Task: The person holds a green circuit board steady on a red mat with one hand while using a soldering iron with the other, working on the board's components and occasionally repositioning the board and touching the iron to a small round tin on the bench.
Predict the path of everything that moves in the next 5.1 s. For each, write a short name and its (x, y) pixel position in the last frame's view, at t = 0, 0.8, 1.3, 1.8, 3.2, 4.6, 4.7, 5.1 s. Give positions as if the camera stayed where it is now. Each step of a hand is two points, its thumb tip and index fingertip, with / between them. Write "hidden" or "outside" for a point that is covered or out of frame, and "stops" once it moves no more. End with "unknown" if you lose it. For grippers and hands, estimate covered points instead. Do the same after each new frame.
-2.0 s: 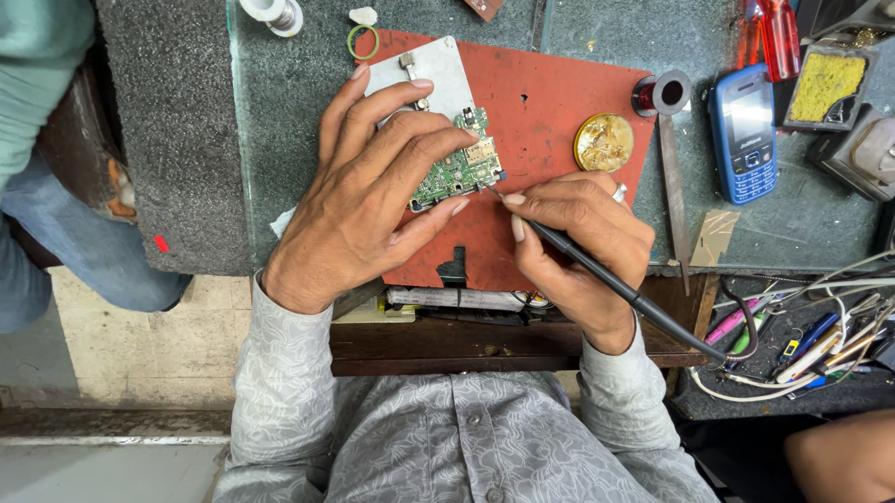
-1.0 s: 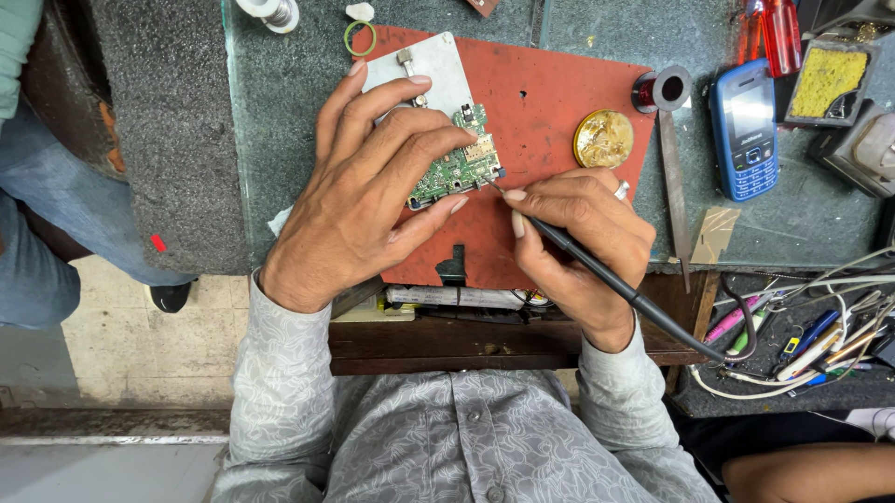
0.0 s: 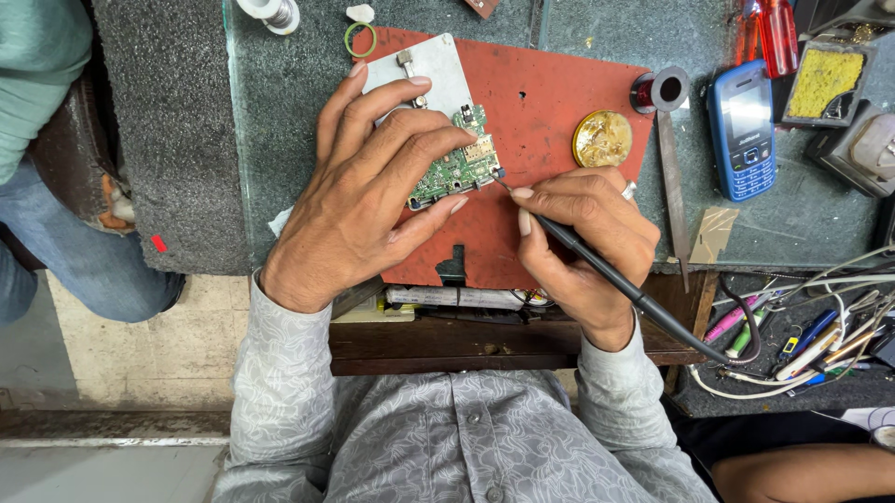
black soldering iron: (608, 271) (608, 272) (605, 269) (604, 268) (602, 267) (633, 255) (630, 254) (625, 254)
right hand: (526, 211)/(527, 194) (527, 212)/(528, 195) (525, 208)/(527, 191) (526, 204)/(530, 189) (528, 207)/(532, 191) (548, 188)/(562, 183) (544, 189)/(559, 189) (541, 192)/(554, 190)

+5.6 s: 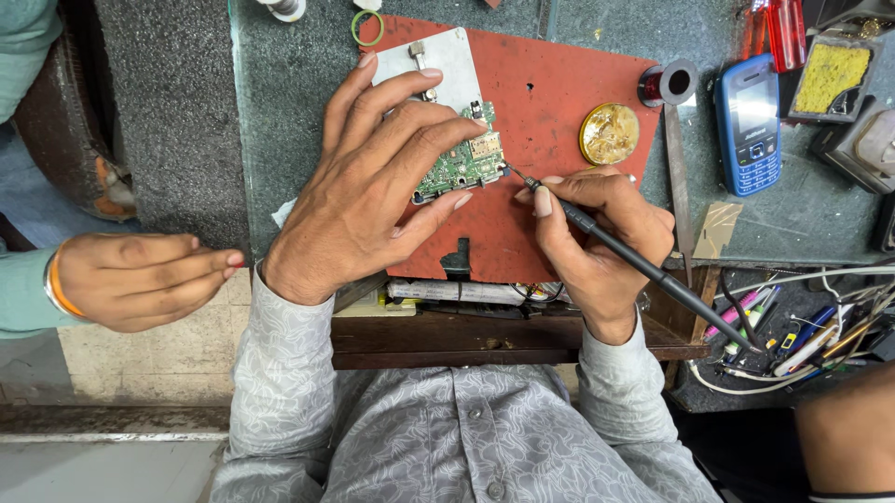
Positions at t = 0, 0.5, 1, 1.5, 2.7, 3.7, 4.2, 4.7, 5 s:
black soldering iron: (626, 253) (625, 250) (625, 251) (623, 254) (631, 263) (557, 281) stops
right hand: (543, 188)/(557, 187) (544, 189)/(556, 185) (545, 189)/(559, 188) (545, 190)/(559, 191) (550, 203)/(564, 194) (517, 214)/(536, 215) stops

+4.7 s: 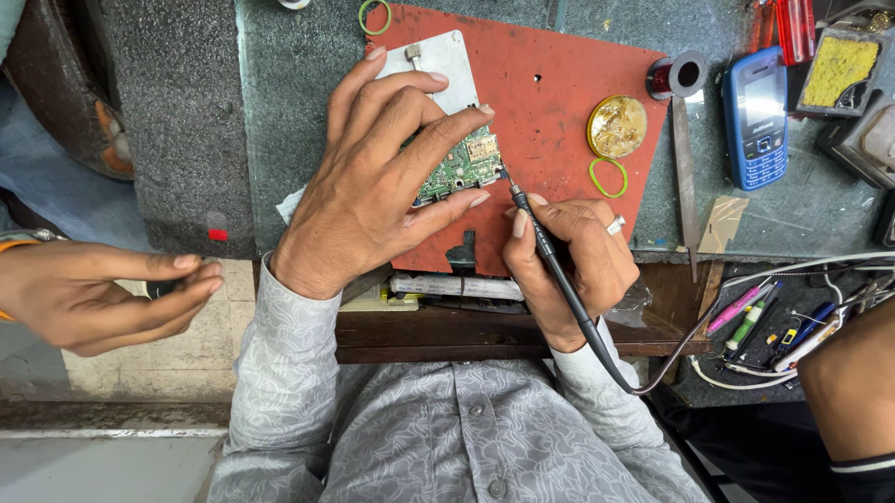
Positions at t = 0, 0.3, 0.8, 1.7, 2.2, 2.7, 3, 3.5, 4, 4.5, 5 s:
black soldering iron: (561, 275) (559, 275) (559, 275) (668, 251) (629, 254) (672, 238) (619, 263) (576, 273) stops
left hand: (481, 200)/(485, 116) (479, 200)/(483, 116) (478, 198)/(483, 117) (482, 202)/(477, 99) (476, 195)/(478, 104) (464, 198)/(477, 111) stops
right hand: (520, 208)/(540, 208) (520, 207)/(541, 211) (522, 207)/(541, 212) (616, 172)/(630, 168) (598, 184)/(610, 174) (632, 162)/(631, 172) (579, 203)/(592, 195) (520, 217)/(537, 204) stops

